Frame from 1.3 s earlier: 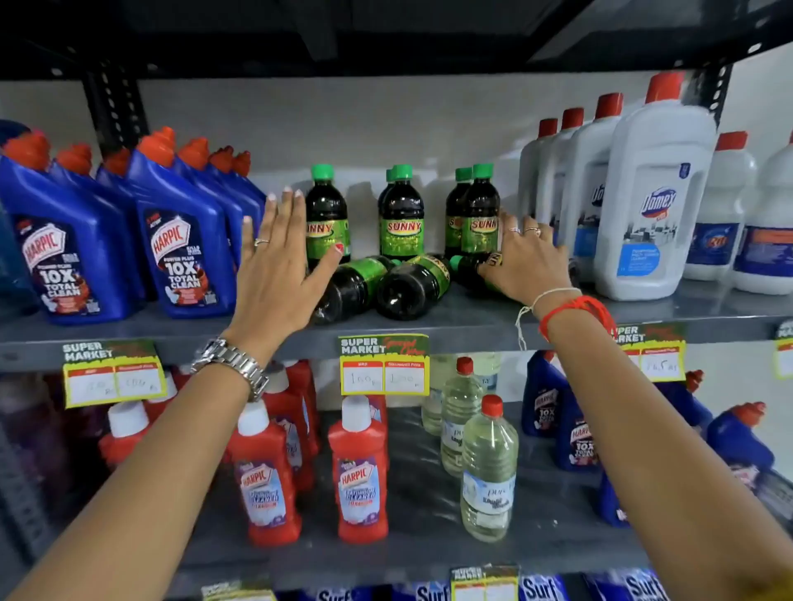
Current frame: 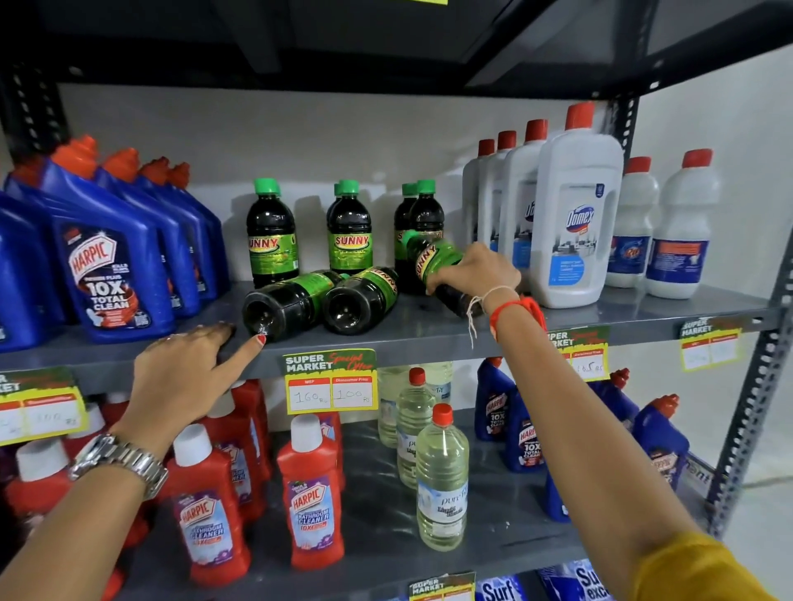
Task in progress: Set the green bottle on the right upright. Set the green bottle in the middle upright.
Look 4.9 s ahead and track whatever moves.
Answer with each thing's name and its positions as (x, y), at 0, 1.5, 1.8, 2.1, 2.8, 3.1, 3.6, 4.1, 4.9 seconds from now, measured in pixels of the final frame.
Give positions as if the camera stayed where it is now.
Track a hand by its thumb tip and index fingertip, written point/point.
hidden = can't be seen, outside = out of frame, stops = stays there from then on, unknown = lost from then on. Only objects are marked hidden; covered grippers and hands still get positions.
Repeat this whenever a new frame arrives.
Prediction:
dark Sunny bottle with green cap and label: (441, 270) (446, 248) stops
dark Sunny bottle with green cap and label: (361, 300) (361, 300) (361, 300) (361, 300) (361, 300) (361, 300) (358, 303) (370, 264) (366, 249)
left hand: (261, 342)/(233, 328) (263, 344)/(235, 332) (263, 344)/(234, 334) (265, 342)/(236, 330) (260, 342)/(233, 329) (258, 341)/(232, 326) (259, 341)/(231, 344) stops
right hand: (424, 287)/(460, 269) (417, 286)/(475, 261) (412, 279)/(475, 256) (420, 281)/(471, 263) (419, 269)/(480, 238) (350, 240)/(382, 243) (333, 281)/(358, 296) (341, 246)/(395, 247) (332, 262)/(402, 213)

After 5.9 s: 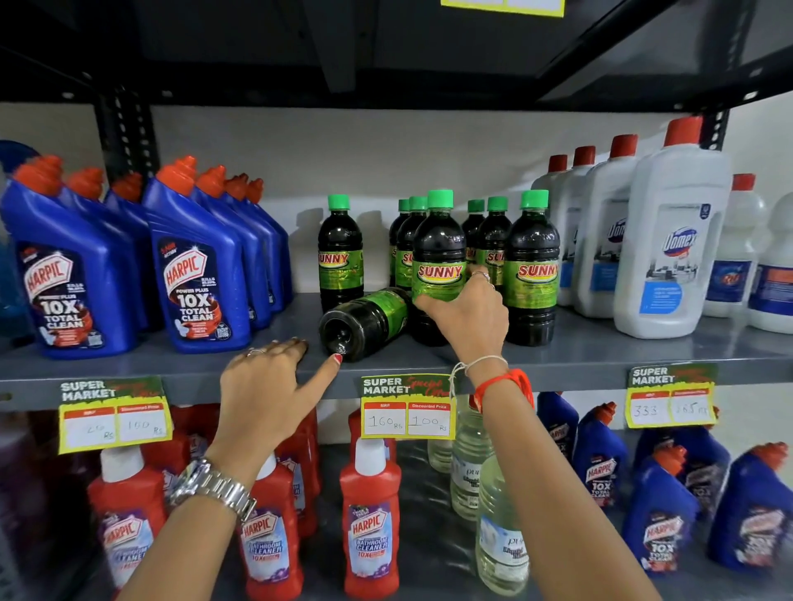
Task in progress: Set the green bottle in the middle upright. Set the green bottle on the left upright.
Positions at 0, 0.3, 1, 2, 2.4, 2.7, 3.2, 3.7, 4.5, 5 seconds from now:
dark Sunny bottle with green cap and label: (365, 322) (365, 322) (365, 322) (352, 326) (348, 264) (352, 247) (339, 272) stops
left hand: (339, 362)/(303, 359) (338, 364)/(303, 363) (339, 363)/(304, 358) (308, 368)/(283, 359) stops
right hand: (415, 297)/(462, 282) (404, 297)/(475, 269) (412, 286)/(476, 253) (331, 305)/(350, 317) (317, 257)/(378, 257) (313, 284)/(372, 246) (305, 313)/(365, 272) (307, 303)/(367, 276) (301, 301)/(361, 273) (302, 301)/(368, 267)

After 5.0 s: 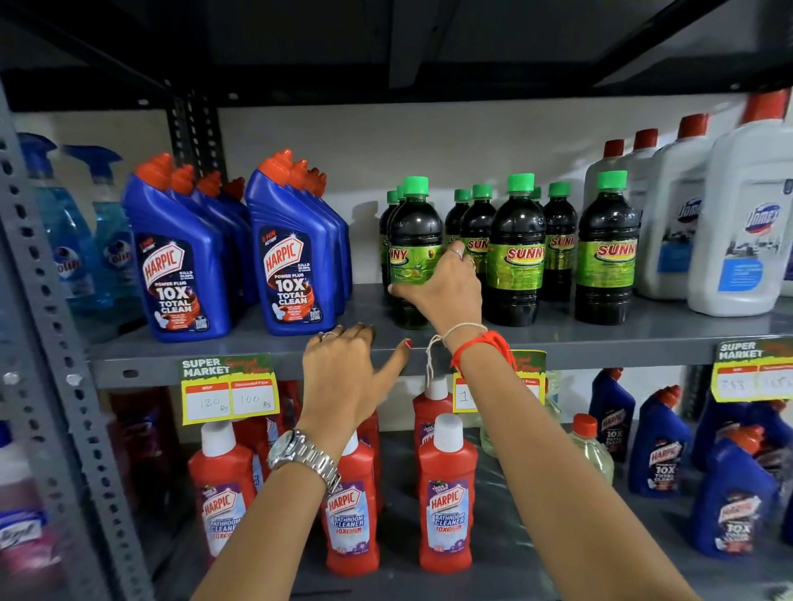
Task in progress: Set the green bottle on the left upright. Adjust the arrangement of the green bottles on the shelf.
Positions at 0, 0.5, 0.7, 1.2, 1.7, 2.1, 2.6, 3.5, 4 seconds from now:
dark Sunny bottle with green cap and label: (607, 249) (607, 249) (607, 249) (607, 249) (607, 249) (607, 249) (607, 249) (629, 246) (600, 247)
dark Sunny bottle with green cap and label: (515, 252) (515, 252) (515, 252) (515, 252) (522, 250) (521, 251) (528, 249) (606, 241) (606, 241)
dark Sunny bottle with green cap and label: (415, 254) (416, 254) (418, 254) (418, 254) (418, 252) (430, 253) (442, 252) (540, 242) (540, 242)
left hand: (407, 342)/(373, 342) (407, 344)/(373, 341) (408, 343)/(373, 342) (406, 342)/(372, 338) (420, 313)/(372, 279) (432, 311)/(426, 280) (434, 312)/(410, 281) (458, 332)/(404, 329) (438, 334)/(387, 324)
right hand: (387, 284)/(446, 251) (384, 289)/(447, 256) (390, 286)/(436, 265) (393, 297)/(431, 271) (495, 283)/(530, 270) (494, 311)/(537, 272) (487, 307)/(527, 274) (596, 306)/(650, 266) (579, 304)/(624, 273)

